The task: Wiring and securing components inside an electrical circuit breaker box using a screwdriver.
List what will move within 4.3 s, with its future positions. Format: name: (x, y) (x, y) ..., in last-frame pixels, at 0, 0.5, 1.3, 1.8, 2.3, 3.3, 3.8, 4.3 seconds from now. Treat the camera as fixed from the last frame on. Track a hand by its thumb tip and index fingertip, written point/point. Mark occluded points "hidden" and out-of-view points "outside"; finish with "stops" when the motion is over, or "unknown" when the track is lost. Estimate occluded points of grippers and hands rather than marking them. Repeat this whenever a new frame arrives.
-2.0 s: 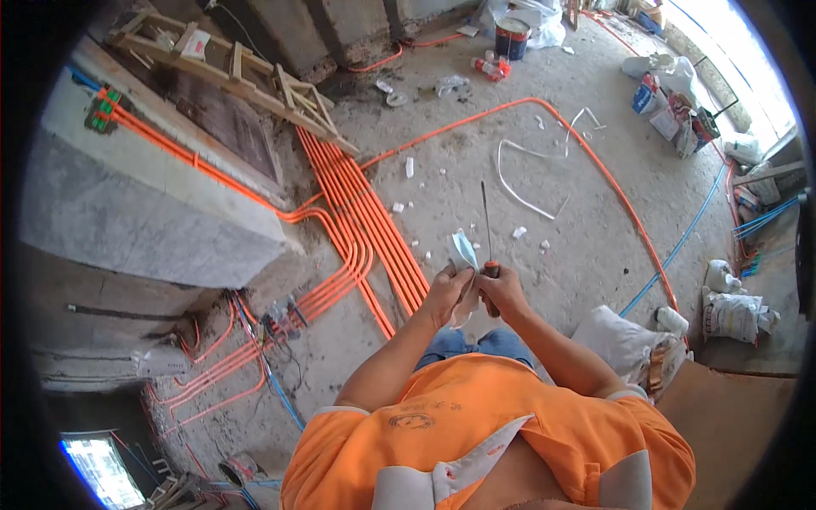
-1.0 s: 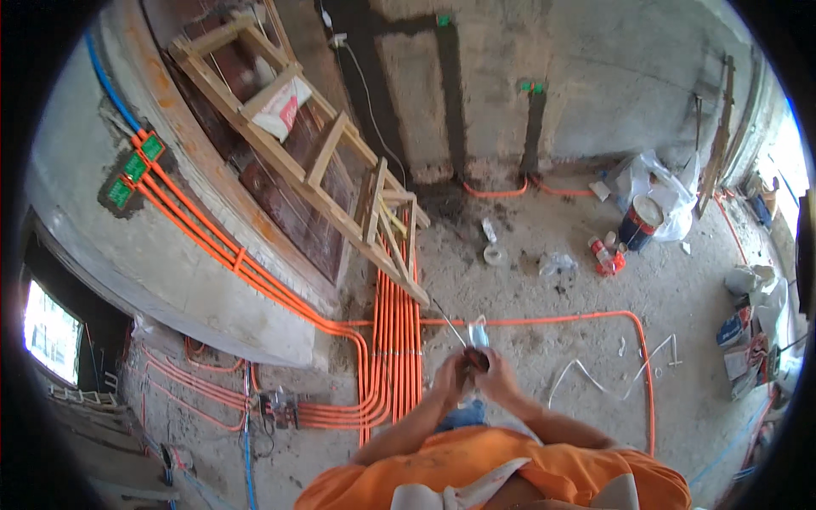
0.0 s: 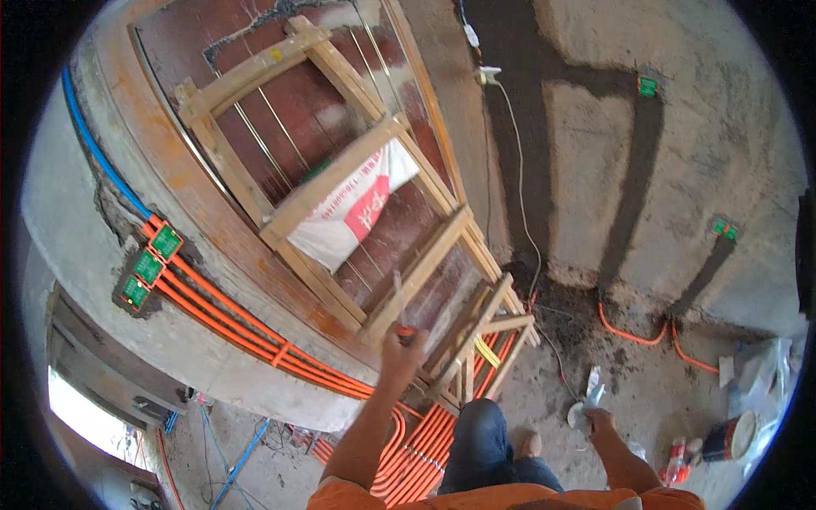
screwdriver with black and orange handle: (404, 326) (294, 131) (260, 70) (232, 108) (248, 108) (287, 54) (287, 71) (286, 63)
light blue face mask: (594, 398) (540, 204) (566, 212) (440, 135) (492, 107) outside outside outside
left hand: (422, 333)/(416, 334) (316, 122)/(302, 133) (272, 66)/(257, 72) (249, 105)/(229, 107) (263, 104)/(247, 106) (303, 47)/(295, 59) (297, 69)/(285, 73) (300, 58)/(293, 66)
right hand: (583, 411)/(584, 411) (543, 211)/(543, 211) (567, 217)/(569, 222) (443, 132)/(446, 135) (495, 104)/(501, 109) outside outside outside

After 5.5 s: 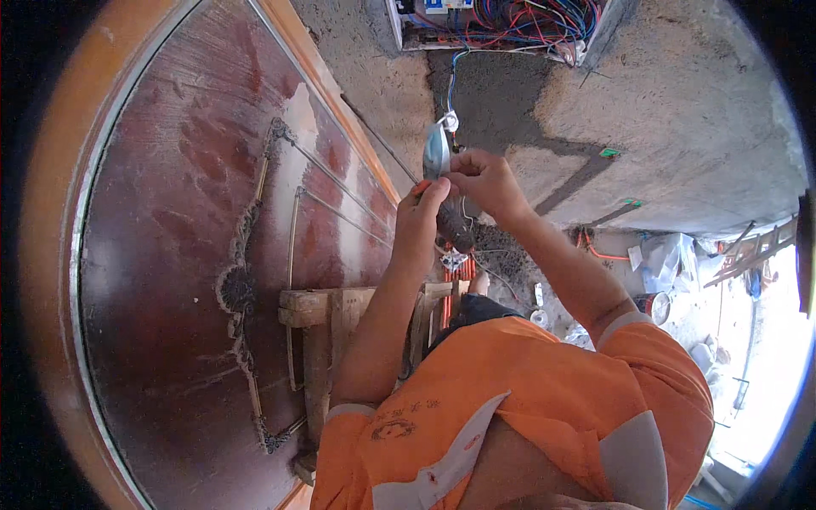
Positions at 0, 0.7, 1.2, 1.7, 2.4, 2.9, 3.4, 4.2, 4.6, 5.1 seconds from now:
screwdriver with black and orange handle: (418, 186) (499, 152) (513, 147) (500, 149) (529, 168) (547, 69) (507, 6) outside stops
light blue face mask: (437, 156) (396, 129) (408, 66) (486, 118) (436, 109) (476, 18) outside outside stops
left hand: (437, 181)/(448, 191) (410, 163)/(400, 157) (376, 82)/(374, 76) (470, 125)/(471, 114) (408, 93)/(402, 77) (441, 8)/outside (430, 5)/outside outside outside outside
right hand: (446, 178)/(451, 173) (493, 194)/(497, 179) (534, 177)/(534, 153) (525, 175)/(526, 152) (549, 195)/(550, 174) (569, 97)/(569, 70) (531, 25)/(520, 2) (521, 2)/outside (517, 1)/outside (522, 5)/outside

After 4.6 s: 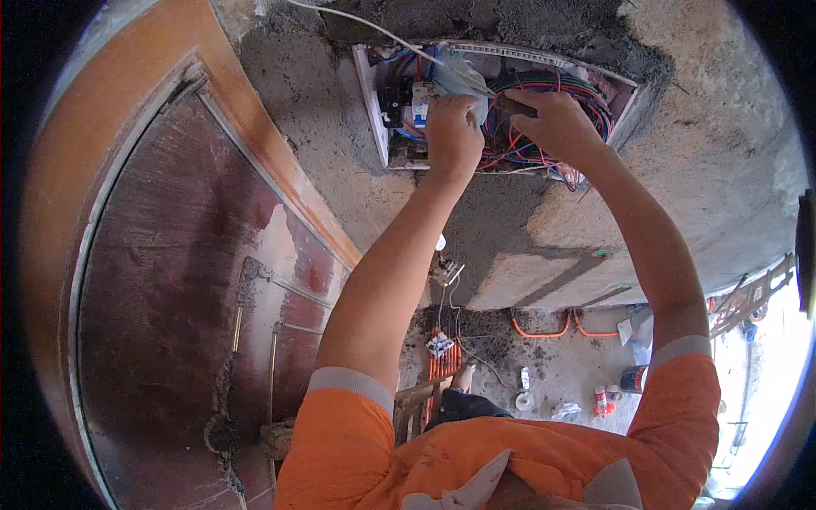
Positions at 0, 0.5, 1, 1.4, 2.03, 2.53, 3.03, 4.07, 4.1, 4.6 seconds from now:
screwdriver with black and orange handle: (495, 98) (499, 107) (476, 100) (498, 112) (519, 115) (504, 107) (489, 113) (495, 201) (496, 195) (468, 127)
light blue face mask: (460, 84) (455, 83) (444, 80) (452, 92) (470, 98) (464, 95) (459, 91) (398, 110) (402, 107) (404, 82)
left hand: (471, 110)/(476, 101) (461, 115)/(466, 104) (432, 106)/(435, 99) (458, 123)/(463, 115) (471, 140)/(473, 132) (461, 118)/(466, 109) (459, 125)/(462, 118) (364, 139)/(362, 129) (364, 136)/(362, 126) (397, 112)/(396, 99)
right hand: (519, 119)/(513, 94) (525, 133)/(519, 106) (501, 128)/(498, 111) (521, 138)/(518, 109) (543, 143)/(542, 110) (522, 128)/(516, 101) (519, 140)/(510, 108) (521, 236)/(521, 205) (517, 231)/(518, 199) (491, 157)/(486, 123)

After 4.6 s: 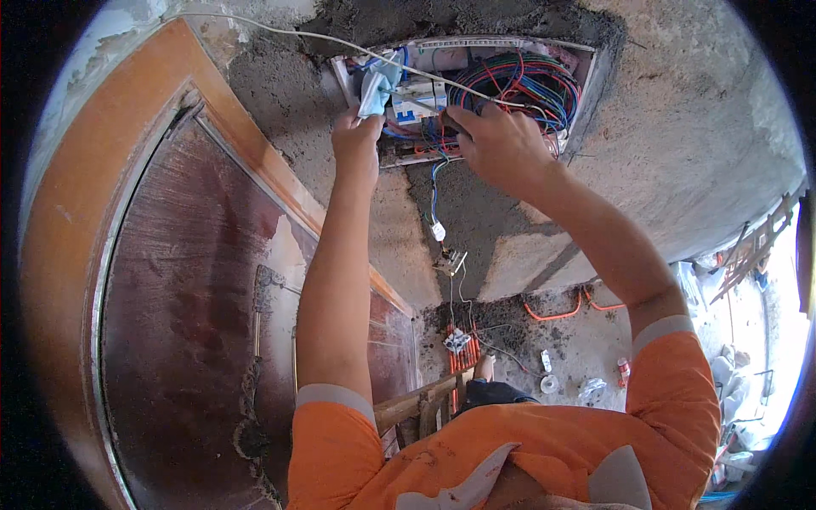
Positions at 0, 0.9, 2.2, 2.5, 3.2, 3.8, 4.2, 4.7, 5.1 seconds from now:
screwdriver with black and orange handle: (442, 115) hidden hidden hidden hidden (442, 206) (465, 193) (427, 121) (413, 136)
light blue face mask: (379, 87) (382, 72) (362, 94) (408, 76) (378, 92) (384, 106) (416, 107) (394, 72) (397, 78)
left hand: (377, 115)/(375, 104) (370, 94)/(365, 94) (355, 108)/(351, 102) (372, 96)/(373, 92) (353, 119)/(365, 114) (336, 128)/(343, 120) (379, 139)/(390, 129) (387, 94)/(384, 96) (385, 94)/(376, 85)
right hand: (467, 138)/(458, 109) (393, 135)/(386, 121) (315, 153)/(324, 142) (314, 112)/(315, 121) (328, 168)/(335, 157) (461, 275)/(455, 255) (486, 256)/(480, 243) (441, 170)/(435, 156) (411, 145)/(406, 127)

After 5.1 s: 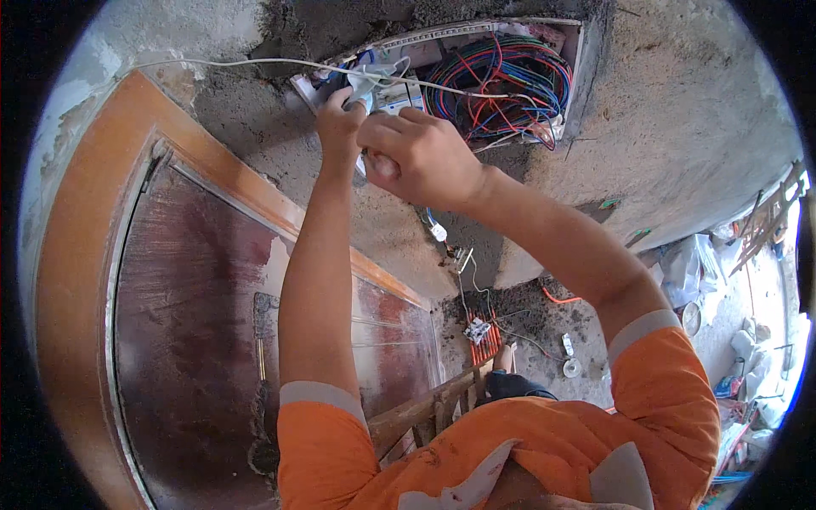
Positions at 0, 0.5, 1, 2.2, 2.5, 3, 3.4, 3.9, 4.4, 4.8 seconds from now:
screwdriver with black and orange handle: (376, 153) (374, 129) (392, 161) (394, 117) (371, 134) (334, 131) (373, 150) (486, 129) (424, 106) (422, 79)
light blue face mask: (367, 82) (358, 85) (369, 86) (360, 101) (357, 91) (358, 86) (358, 101) (399, 105) (386, 96) (402, 92)
left hand: (356, 102)/(347, 93) (353, 95)/(348, 90) (357, 118)/(359, 115) (358, 119)/(356, 108) (346, 114)/(348, 103) (358, 120)/(360, 125) (374, 129)/(374, 129) (391, 123)/(394, 111) (381, 112)/(382, 108) (389, 98)/(392, 99)
right hand: (377, 163)/(366, 146) (370, 145)/(370, 120) (396, 175)/(396, 150) (410, 162)/(407, 137) (373, 152)/(366, 127) (341, 154)/(345, 128) (382, 169)/(379, 132) (519, 178)/(527, 153) (448, 133)/(446, 105) (444, 88)/(440, 72)

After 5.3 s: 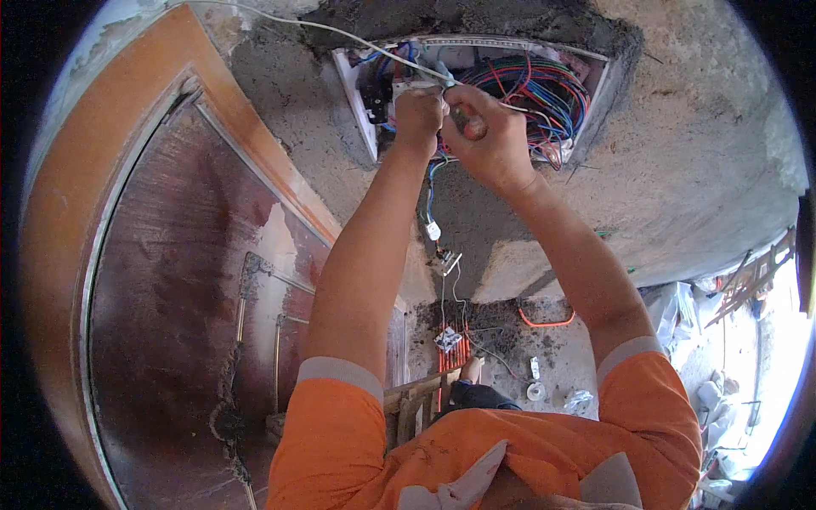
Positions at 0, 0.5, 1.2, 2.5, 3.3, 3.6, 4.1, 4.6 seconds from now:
screwdriver with black and orange handle: (456, 108) (476, 86) (476, 80) (421, 125) (476, 141) (445, 114) (468, 109) (444, 118)
light blue face mask: (433, 79) (438, 83) (443, 84) (421, 89) (435, 132) (417, 110) (429, 110) (433, 86)
left hand: (442, 101)/(445, 100) (432, 101)/(437, 94) (428, 94)/(434, 86) (390, 112)/(399, 117) (424, 163)/(428, 162) (415, 132)/(420, 133) (435, 136)/(439, 135) (422, 109)/(427, 118)
right hand: (455, 121)/(456, 97) (498, 96)/(494, 81) (504, 81)/(500, 71) (404, 135)/(412, 112) (499, 180)/(502, 157) (468, 149)/(470, 124) (497, 140)/(497, 116) (440, 133)/(444, 110)

